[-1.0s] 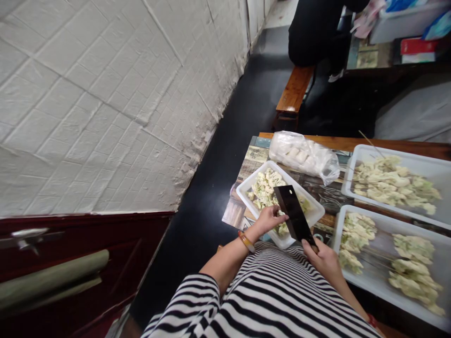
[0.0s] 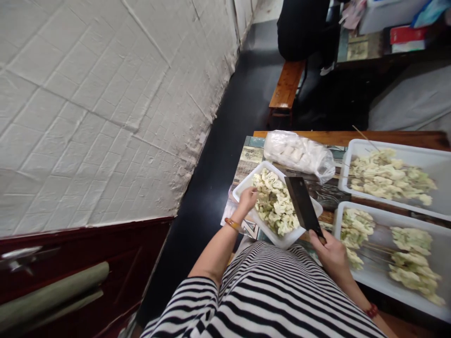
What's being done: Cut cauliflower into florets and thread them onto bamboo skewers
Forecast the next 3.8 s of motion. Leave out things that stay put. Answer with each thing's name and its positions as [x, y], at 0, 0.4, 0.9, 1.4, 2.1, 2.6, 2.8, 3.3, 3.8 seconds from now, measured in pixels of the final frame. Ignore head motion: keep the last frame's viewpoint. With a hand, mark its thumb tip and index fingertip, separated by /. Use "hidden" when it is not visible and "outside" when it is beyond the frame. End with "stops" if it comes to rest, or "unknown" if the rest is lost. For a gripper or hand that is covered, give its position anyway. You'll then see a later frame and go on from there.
black cleaver: [303, 203] [305, 206] [307, 208] [305, 211] [309, 214] [307, 213] [306, 212] [300, 213] [297, 215]
pale cauliflower floret: hidden hidden [262, 199] [271, 211] [281, 213] [278, 207] [277, 206] [274, 206] [273, 208]
left hand: [259, 195]/[262, 192] [256, 196]/[254, 197] [261, 199]/[264, 195] [270, 215]/[271, 205] [282, 214]/[283, 204] [280, 211]/[279, 200] [280, 211]/[278, 199] [277, 212]/[277, 198] [275, 214]/[277, 199]
right hand: [311, 232]/[310, 232] [313, 235]/[310, 235] [313, 238]/[314, 246] [314, 245]/[316, 258] [319, 251]/[321, 267] [317, 249]/[319, 266] [315, 249]/[318, 266] [311, 249]/[316, 267] [310, 250]/[310, 260]

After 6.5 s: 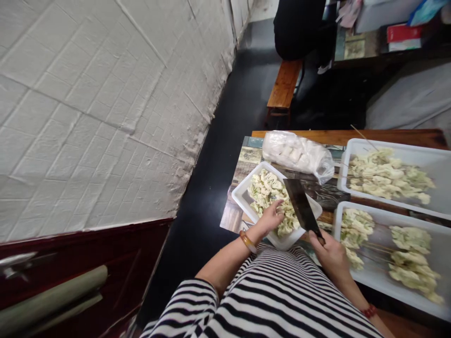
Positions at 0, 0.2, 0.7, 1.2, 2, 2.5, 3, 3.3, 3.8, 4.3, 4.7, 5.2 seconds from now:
black cleaver: [302, 205] [301, 206] [299, 211] [300, 213] [300, 217] [294, 218] [291, 217] [289, 216] [287, 217] [281, 214] [283, 214] [287, 210]
long-stemmed cauliflower floret: hidden hidden [260, 193] [259, 203] [272, 211] [269, 212] [268, 211] [268, 212] [267, 214] [269, 215] [269, 215] [278, 218]
left hand: [283, 217]/[284, 201] [263, 198]/[266, 191] [263, 197]/[264, 195] [259, 207]/[260, 200] [274, 216]/[277, 205] [271, 216]/[274, 205] [271, 216]/[274, 207] [270, 218]/[272, 208] [272, 221]/[277, 210] [277, 222]/[282, 209] [280, 225]/[282, 211] [284, 225]/[281, 214]
right hand: [311, 232]/[308, 229] [311, 234]/[309, 230] [311, 241]/[308, 235] [308, 243]/[310, 253] [313, 254]/[318, 271] [309, 254]/[313, 269] [308, 253]/[306, 259] [306, 251]/[304, 257] [304, 252]/[304, 259] [298, 245]/[295, 242] [298, 244]/[295, 243] [302, 237]/[299, 233]

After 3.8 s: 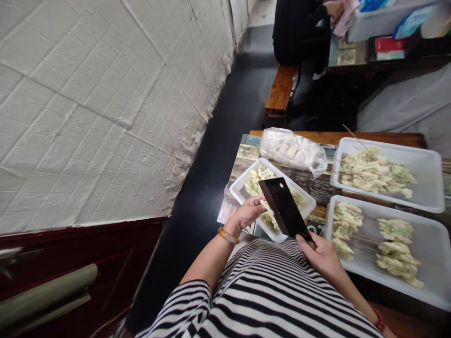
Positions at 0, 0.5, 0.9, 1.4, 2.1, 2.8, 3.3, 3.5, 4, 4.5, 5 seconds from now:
black cleaver: [283, 207] [278, 205] [279, 205] [283, 202] [283, 189] [295, 184] [301, 189] [302, 191] [303, 195] [301, 193] [294, 196]
long-stemmed cauliflower floret: [265, 204] [266, 205] [266, 206] [274, 210] [281, 213] hidden hidden hidden hidden hidden hidden
pale cauliflower floret: hidden hidden hidden hidden hidden hidden hidden [257, 193] [267, 198] stops
left hand: [270, 209]/[274, 200] [274, 210]/[279, 199] [277, 214]/[279, 202] [280, 216]/[278, 207] [284, 220]/[288, 211] [271, 204]/[275, 197] [262, 196]/[263, 195] [262, 196]/[263, 194] [267, 203]/[267, 198] [272, 198]/[271, 198] [270, 199]/[272, 188]
right hand: [299, 237]/[299, 245] [294, 232]/[291, 231] [293, 232]/[291, 232] [297, 226]/[295, 224] [288, 213]/[288, 210] [293, 206]/[296, 206] [302, 214]/[301, 217] [304, 218]/[303, 220] [305, 223]/[305, 227] [305, 223]/[305, 230] [299, 226]/[301, 238]

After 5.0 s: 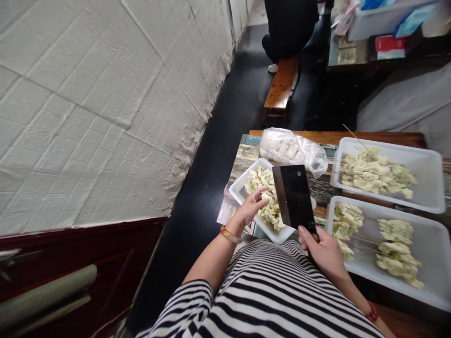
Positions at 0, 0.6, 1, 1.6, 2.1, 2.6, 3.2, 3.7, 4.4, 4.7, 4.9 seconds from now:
black cleaver: [294, 197] [287, 200] [287, 200] [286, 202] [285, 202] [283, 203] [280, 204] [277, 205] [290, 198] [295, 195] [296, 197]
pale cauliflower floret: [267, 196] [265, 196] [264, 196] [265, 197] [267, 200] [269, 203] [269, 207] [268, 205] hidden hidden hidden
left hand: [270, 201]/[272, 189] [269, 201]/[270, 193] [268, 199]/[270, 194] [270, 200]/[273, 192] [272, 203]/[276, 197] [273, 205]/[277, 201] [274, 209]/[275, 205] [277, 212]/[275, 202] [277, 209]/[278, 198] [253, 187]/[254, 184] [250, 185]/[250, 185]
right hand: [299, 228]/[301, 240] [297, 231]/[299, 244] [297, 230]/[299, 243] [298, 232]/[301, 246] [297, 232]/[301, 246] [295, 231]/[299, 245] [291, 229]/[290, 236] [291, 230]/[287, 227] [300, 223]/[297, 220] [305, 221]/[303, 219] [306, 223]/[302, 219]

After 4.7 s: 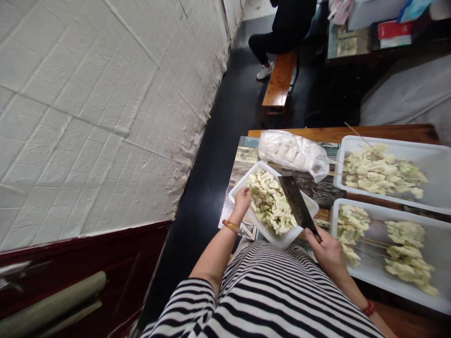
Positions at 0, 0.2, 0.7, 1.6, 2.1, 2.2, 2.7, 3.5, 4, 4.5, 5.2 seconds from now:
black cleaver: [297, 202] [297, 204] [294, 207] [296, 213] [294, 212] [293, 212] [292, 210] [286, 211] [285, 208] [269, 218] [284, 207]
small cauliflower floret: hidden hidden hidden hidden [253, 201] [255, 201] [262, 207] [262, 205] [272, 213] hidden hidden
left hand: [253, 193]/[255, 190] [250, 191]/[250, 190] [248, 193]/[249, 191] [256, 200]/[259, 201] [252, 201]/[253, 199] [254, 204]/[254, 203] [263, 210]/[259, 208] [264, 208]/[263, 199] [272, 212]/[271, 209] unknown
right hand: [308, 230]/[305, 226] [308, 232]/[305, 227] [307, 237]/[302, 231] [308, 244]/[304, 242] [305, 241]/[302, 239] unknown

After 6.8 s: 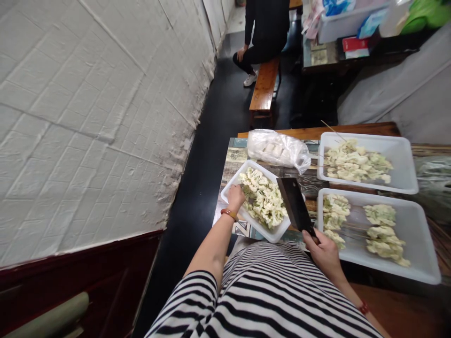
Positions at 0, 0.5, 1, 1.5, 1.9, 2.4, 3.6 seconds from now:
black cleaver: [295, 205] [309, 202] [323, 201] [332, 206] [329, 202] [307, 202] [440, 228]
white cauliflower floret: hidden hidden hidden [289, 200] [286, 200] [277, 199] hidden
left hand: [242, 192]/[242, 189] [259, 208]/[260, 200] unknown
right hand: [304, 232]/[303, 237] [312, 230]/[313, 238] [327, 231]/[325, 236] [340, 240]/[336, 247] [338, 234]/[335, 241] [323, 234]/[319, 237] [448, 265]/outside

